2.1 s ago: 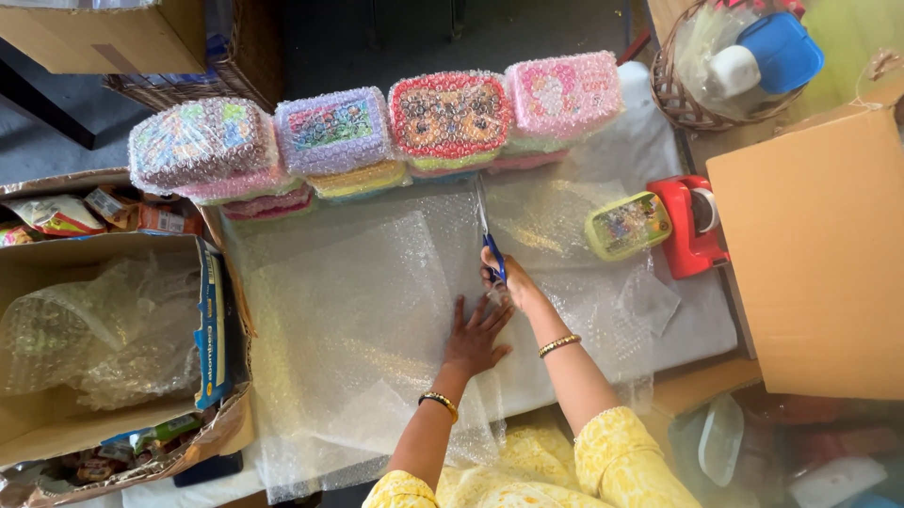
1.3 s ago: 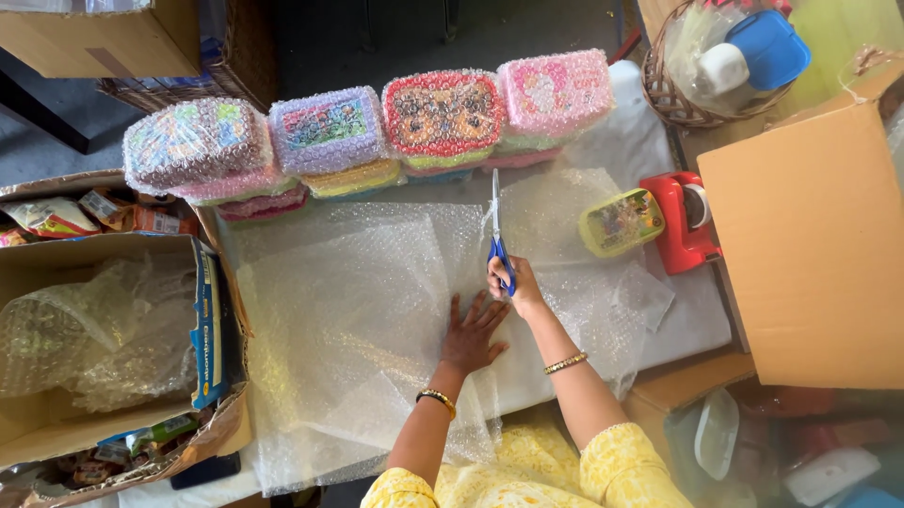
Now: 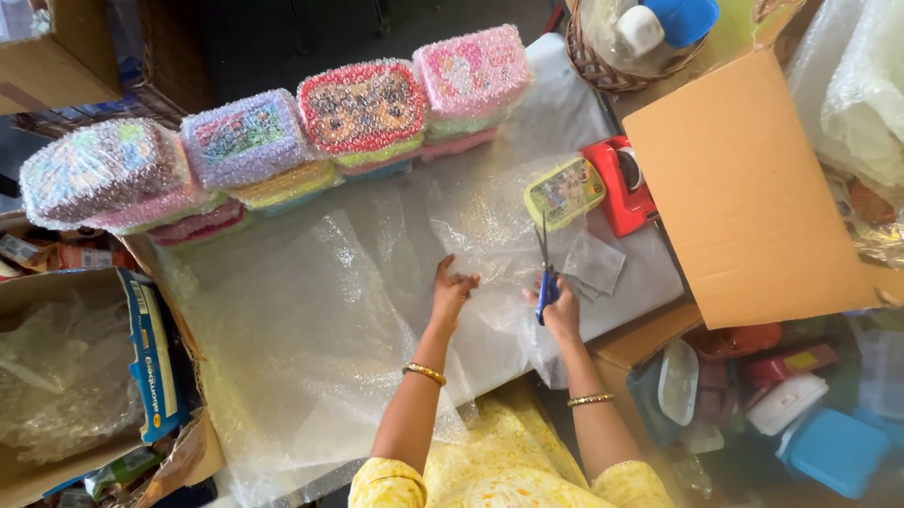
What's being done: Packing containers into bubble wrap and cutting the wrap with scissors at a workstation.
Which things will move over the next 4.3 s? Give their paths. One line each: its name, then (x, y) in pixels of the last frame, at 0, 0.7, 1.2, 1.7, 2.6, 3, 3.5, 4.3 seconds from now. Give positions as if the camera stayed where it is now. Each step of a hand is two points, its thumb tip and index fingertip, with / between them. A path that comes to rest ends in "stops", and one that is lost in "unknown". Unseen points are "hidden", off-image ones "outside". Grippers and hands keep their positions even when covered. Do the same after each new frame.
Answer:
blue-handled scissors: (547, 271) (524, 266) (576, 266) (508, 259) (505, 265) (528, 291) (584, 252) (602, 279)
smaller bubble wrap piece: (497, 254) (465, 248) (475, 257) (469, 248) (442, 258) (502, 236) (491, 253) (509, 264)
left hand: (475, 276)/(448, 258) (465, 294)/(442, 267) (414, 287)/(393, 235) (428, 281)/(437, 255) (382, 278)/(400, 272) (507, 265)/(525, 230) (501, 316)/(511, 275) (467, 253)/(447, 243)
right hand: (523, 294)/(538, 276) (506, 286)/(526, 270) (546, 272)/(564, 265) (498, 272)/(512, 248) (485, 293)/(488, 287) (516, 292)/(525, 276) (561, 251)/(583, 246) (565, 288)/(580, 285)

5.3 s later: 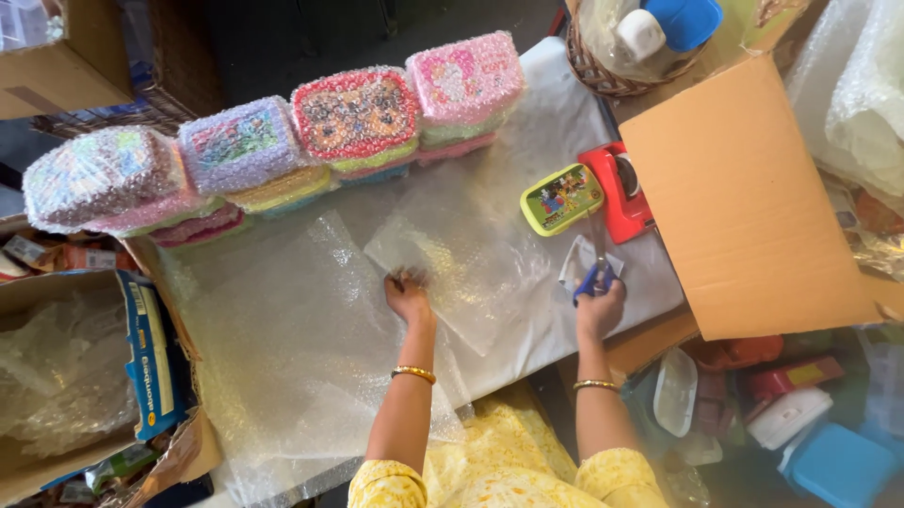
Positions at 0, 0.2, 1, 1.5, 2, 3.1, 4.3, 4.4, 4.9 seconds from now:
blue-handled scissors: (599, 265) (602, 267) (557, 288) (469, 309) (528, 308) (546, 301) (537, 287) (531, 293) (517, 295)
large bubble wrap sheet: (304, 350) (304, 350) (304, 350) (310, 375) (303, 359) stops
smaller bubble wrap piece: (452, 261) (449, 256) (449, 258) (444, 258) (454, 261) (436, 246) stops
left hand: (408, 271)/(407, 267) (401, 286)/(392, 282) (443, 279)/(445, 267) (332, 319)/(327, 290) (456, 299)/(475, 278) (471, 295)/(477, 258) stops
right hand: (577, 277)/(605, 277) (587, 291)/(613, 286) (553, 316)/(573, 297) (490, 326)/(492, 299) (555, 328)/(553, 300) (564, 325)/(570, 289) (555, 309)/(557, 274) (552, 311)/(552, 274) (537, 309)/(545, 282)

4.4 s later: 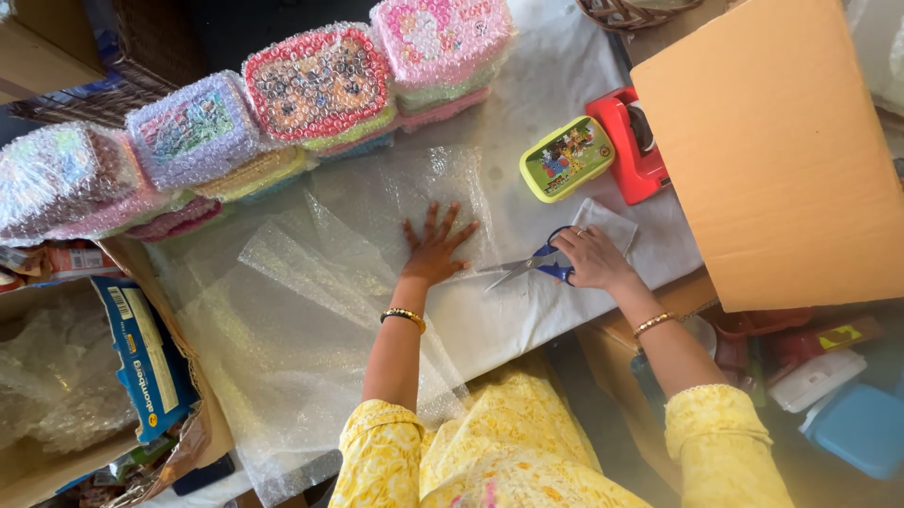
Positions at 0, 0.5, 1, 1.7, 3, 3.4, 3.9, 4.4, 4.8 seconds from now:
blue-handled scissors: (533, 262) (518, 265) (513, 268) (516, 267) (547, 263) (542, 263) (579, 284) (562, 278) (557, 275)
left hand: (469, 269)/(475, 224) (469, 267)/(475, 224) (468, 266)/(475, 224) (471, 264)/(477, 224) (504, 259)/(506, 250) (505, 257)/(507, 249) (506, 254)/(507, 246) (509, 253)/(510, 250) (502, 256)/(501, 246)
right hand: (556, 280)/(555, 242) (540, 279)/(548, 250) (532, 287)/(539, 253) (533, 280)/(539, 251) (567, 291)/(569, 244) (560, 288)/(562, 247) (592, 316)/(596, 278) (581, 305)/(587, 262) (574, 307)/(581, 262)

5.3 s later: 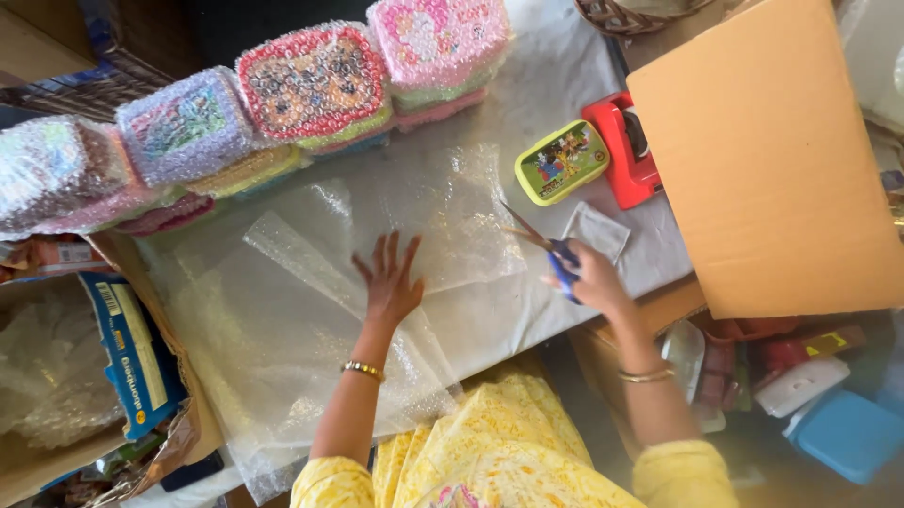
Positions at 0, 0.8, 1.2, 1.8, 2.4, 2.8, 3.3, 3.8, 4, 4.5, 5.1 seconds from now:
blue-handled scissors: (551, 248) (429, 280) (467, 254) (504, 182) (488, 220) (468, 209) (589, 195) (491, 266) (461, 305) (451, 319) (441, 303)
large bubble wrap sheet: (304, 346) (240, 378) (179, 384) (139, 394) stops
smaller bubble wrap piece: (449, 220) (449, 220) (449, 220) (425, 221) (407, 252) (407, 258) (429, 216) (415, 224) (419, 222) (406, 221) (410, 220)
left hand: (421, 279)/(417, 237) (311, 353)/(267, 338) (240, 333)/(228, 300) (360, 299)/(340, 274) (427, 237)/(404, 207) (428, 251)/(411, 215) (315, 255)/(296, 244) (336, 293)/(330, 262) (423, 292)/(428, 263) (418, 300)/(399, 251) (413, 302)/(421, 282)
right hand: (542, 281)/(550, 250) (433, 294)/(447, 270) (463, 270)/(478, 249) (480, 207)/(496, 201) (454, 248)/(469, 239) (447, 235)/(459, 224) (561, 195)/(574, 196) (490, 284)/(491, 290) (458, 324)/(464, 330) (451, 329)/(452, 349) (440, 312)/(442, 331)

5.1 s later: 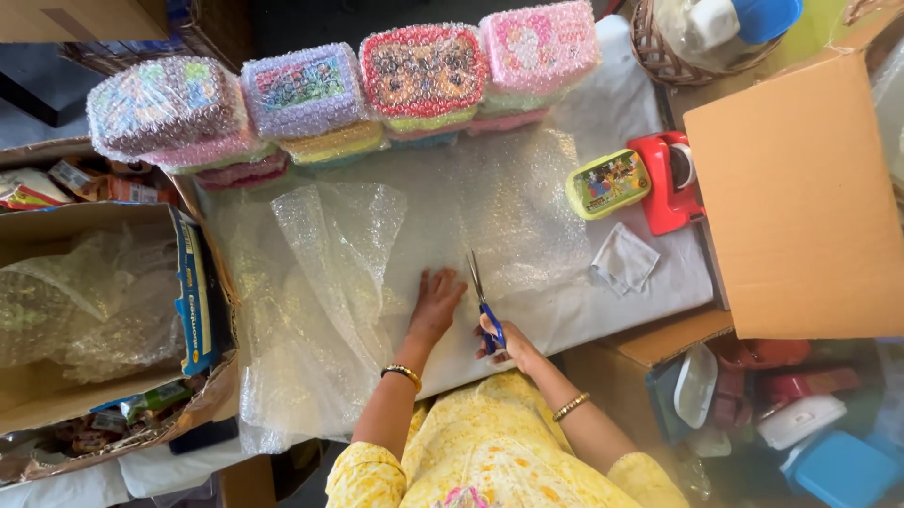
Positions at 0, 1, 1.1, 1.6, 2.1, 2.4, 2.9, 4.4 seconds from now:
blue-handled scissors: (483, 306) (475, 284) (474, 282) (468, 267) (463, 253) (463, 252) (462, 240) (445, 198)
left hand: (453, 302)/(464, 284) (464, 318)/(471, 301) (463, 319)/(471, 302) (463, 320)/(471, 303) (463, 319)/(473, 302) (463, 320)/(474, 302) (461, 320)/(475, 300) (472, 328)/(478, 295)
right hand: (483, 314)/(478, 334) (476, 293)/(478, 316) (477, 290)/(479, 313) (474, 276)/(475, 299) (464, 260)/(467, 282) (461, 263)/(467, 281) (456, 252)/(466, 269) (445, 199)/(452, 228)

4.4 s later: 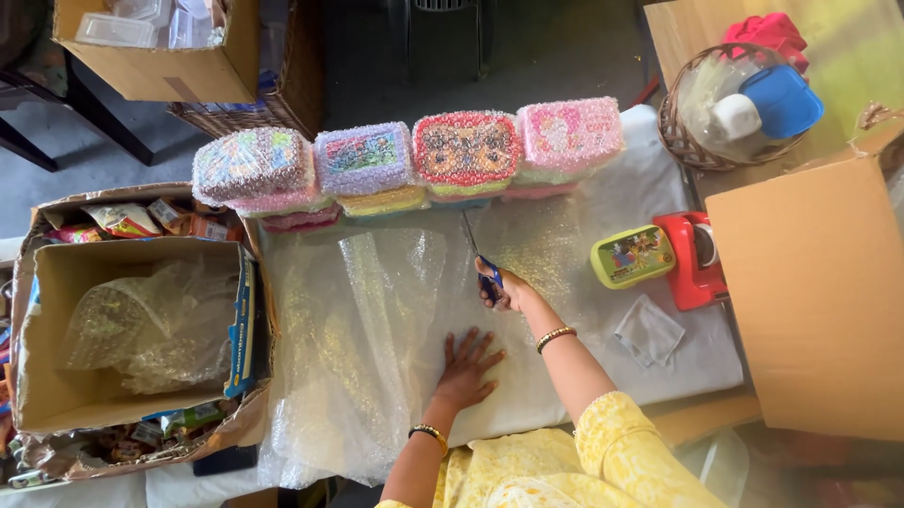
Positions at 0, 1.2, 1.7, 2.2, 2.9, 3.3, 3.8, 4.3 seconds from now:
blue-handled scissors: (479, 260) (583, 350) (603, 352) stops
large bubble wrap sheet: (350, 353) (360, 360) (377, 355) (348, 340) (358, 350) (354, 351) (372, 351) (394, 348)
smaller bubble wrap piece: (494, 282) (516, 283) (522, 281) (746, 241) outside (702, 319) (698, 334) (702, 344)
left hand: (495, 386)/(503, 354) (497, 350)/(505, 332) (499, 347)/(492, 338) (433, 337)/(431, 320) (466, 360)/(467, 339) (470, 358)/(467, 329) (495, 376)/(497, 349) (471, 364)/(475, 352)
right hand: (478, 260)/(482, 286) (585, 377)/(612, 357) (530, 362)/(540, 303) (780, 330)/(788, 312) outside (683, 361)/(673, 351) (698, 357)/(720, 332) (635, 342)/(649, 321)

